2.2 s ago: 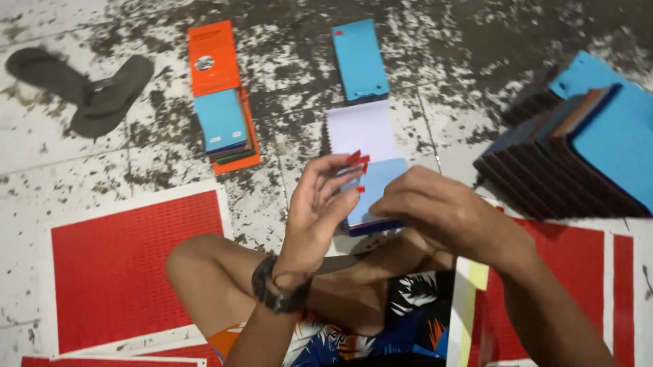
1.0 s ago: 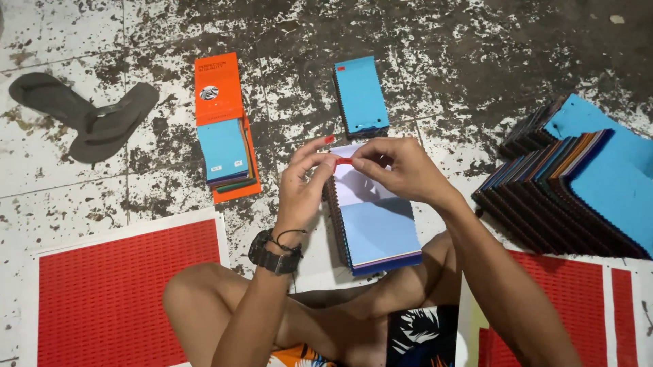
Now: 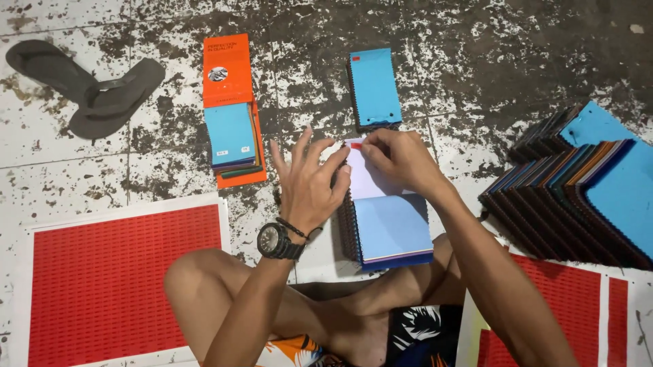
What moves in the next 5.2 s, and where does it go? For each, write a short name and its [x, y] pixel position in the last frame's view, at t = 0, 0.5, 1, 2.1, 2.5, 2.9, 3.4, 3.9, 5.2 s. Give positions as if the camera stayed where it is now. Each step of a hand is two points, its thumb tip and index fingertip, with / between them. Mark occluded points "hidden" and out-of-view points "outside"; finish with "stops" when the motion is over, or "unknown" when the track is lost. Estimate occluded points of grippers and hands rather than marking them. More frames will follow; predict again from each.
left hand: [345, 165]/[346, 154] [353, 170]/[352, 154] [344, 160]/[344, 138] [318, 147]/[344, 138] [330, 152]/[335, 135] [352, 169]/[350, 152] [356, 174]/[350, 153] [330, 166]/[333, 142] [332, 152]/[337, 131]
right hand: [366, 147]/[364, 147] [375, 147]/[378, 142] [381, 142]/[380, 143] [364, 156]/[363, 155] [366, 150]/[365, 151] [361, 151]/[359, 151] [373, 147]/[374, 136] [369, 147]/[376, 153] [368, 161]/[364, 161]

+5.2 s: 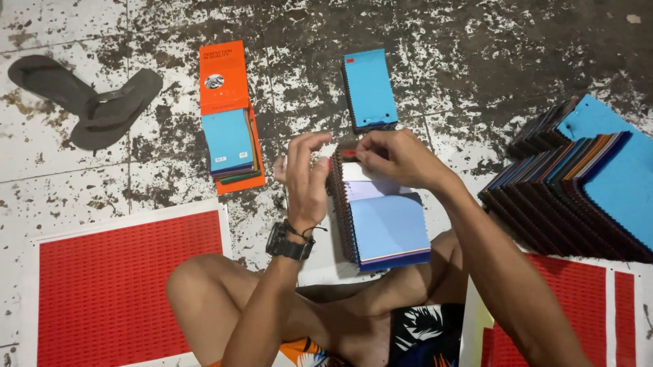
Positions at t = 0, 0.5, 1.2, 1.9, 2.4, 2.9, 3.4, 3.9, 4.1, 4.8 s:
small red sticker: hidden hidden hidden [294, 158] [305, 159] hidden hidden hidden [322, 167] [350, 160]
left hand: [327, 155]/[332, 134] [346, 173]/[348, 159] [327, 170]/[334, 148] [294, 153]/[317, 130] [308, 157]/[328, 130] [338, 174]/[344, 160] [348, 175]/[346, 155] [335, 173]/[341, 149] [318, 160]/[327, 140] [349, 155]/[347, 124]
right hand: [363, 163]/[360, 162] [360, 155]/[361, 154] [367, 143]/[373, 150] [361, 165]/[357, 157] [357, 166]/[355, 165] [360, 153]/[359, 151] [357, 152]/[357, 149] [364, 144]/[373, 148] [367, 155]/[370, 156] [361, 165]/[357, 161]

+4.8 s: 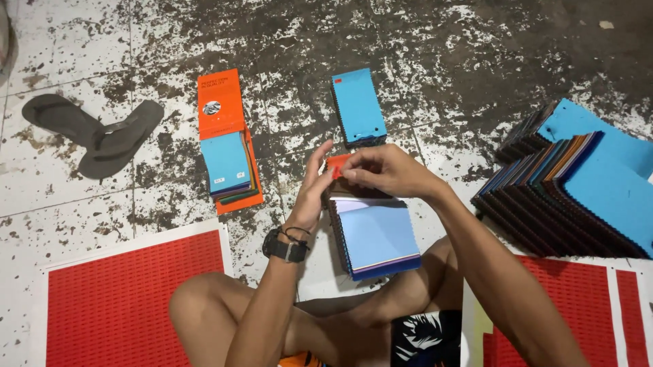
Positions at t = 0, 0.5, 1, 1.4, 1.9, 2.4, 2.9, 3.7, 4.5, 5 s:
left hand: [335, 169]/[332, 140] [334, 171]/[328, 144] [337, 181]/[330, 147] [330, 178]/[335, 174] [331, 180]/[333, 172] [330, 185]/[334, 167] [325, 176]/[331, 159] [325, 186]/[331, 167] [312, 166]/[336, 166] [340, 191]/[336, 173]
right hand: [346, 178]/[343, 175] [345, 180]/[341, 175] [344, 186]/[344, 188] [347, 167]/[346, 169] [345, 168]/[346, 170] [356, 162]/[352, 147] [362, 171]/[361, 169] [385, 203]/[340, 152] [382, 186]/[352, 160] [378, 268]/[375, 253]

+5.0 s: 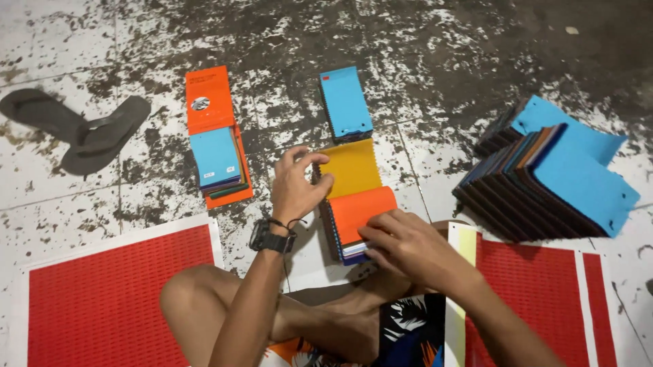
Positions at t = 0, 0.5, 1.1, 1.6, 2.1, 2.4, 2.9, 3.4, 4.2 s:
left hand: [330, 180]/[326, 163] [360, 186]/[363, 175] [471, 330]/[491, 301] [463, 331]/[488, 297] [485, 319]/[493, 301] [492, 323]/[488, 317] [466, 327]/[498, 301] [471, 324]/[493, 294] [492, 341]/[511, 306]
right hand: [367, 251]/[364, 237] [414, 249]/[413, 235] [477, 319]/[475, 310] [467, 315]/[473, 315] [494, 322]/[494, 304] [496, 326]/[499, 302] [458, 319]/[468, 320] [482, 328]/[486, 318] [507, 349]/[500, 318]

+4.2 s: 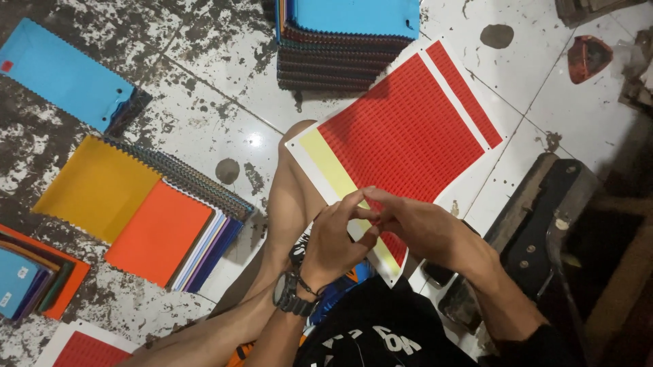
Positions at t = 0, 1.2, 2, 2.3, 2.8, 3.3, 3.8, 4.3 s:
left hand: [378, 230]/[373, 188] [360, 231]/[347, 183] [364, 231]/[349, 189] [357, 225]/[338, 184] [370, 226]/[374, 180] [372, 225]/[368, 183] [365, 231]/[365, 182] [366, 231]/[359, 188]
right hand: [391, 229]/[372, 204] [354, 219]/[367, 204] [366, 222]/[372, 210] [373, 225]/[373, 215] [384, 235]/[378, 222] [363, 217]/[371, 206] [363, 217]/[370, 207] [370, 217]/[371, 210]

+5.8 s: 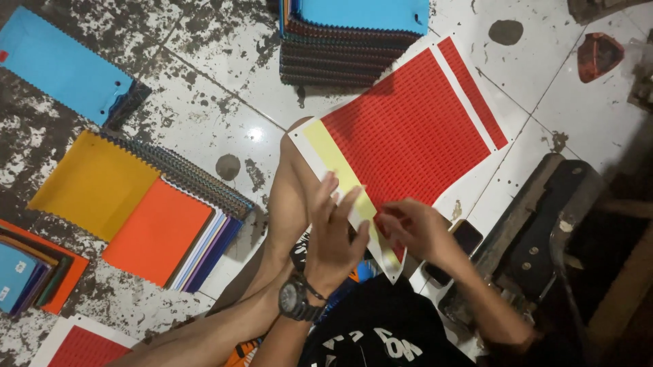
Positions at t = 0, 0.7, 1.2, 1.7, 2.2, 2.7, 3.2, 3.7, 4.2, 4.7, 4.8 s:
small red sticker: hidden hidden hidden [137, 242] [18, 276] [10, 237] [42, 209] [41, 204] [34, 211] hidden hidden
small red sticker: hidden hidden hidden [97, 243] outside outside hidden hidden hidden hidden outside
left hand: [366, 216]/[358, 184] [364, 237]/[365, 180] [366, 227]/[331, 183] [119, 289]/[108, 241] [6, 315]/outside outside/[10, 230] [31, 253]/[43, 227] [45, 245]/[48, 216] [62, 241]/[54, 212] [3, 266]/[3, 228] outside
right hand: [378, 222]/[379, 212] [367, 224]/[374, 215] [378, 224]/[378, 208] [169, 337]/[106, 327] [54, 290]/outside [28, 225]/[24, 222] [46, 205]/[56, 203] [65, 198]/[73, 192] [68, 172]/[58, 160] [57, 188]/[78, 182] [68, 191]/[83, 183]

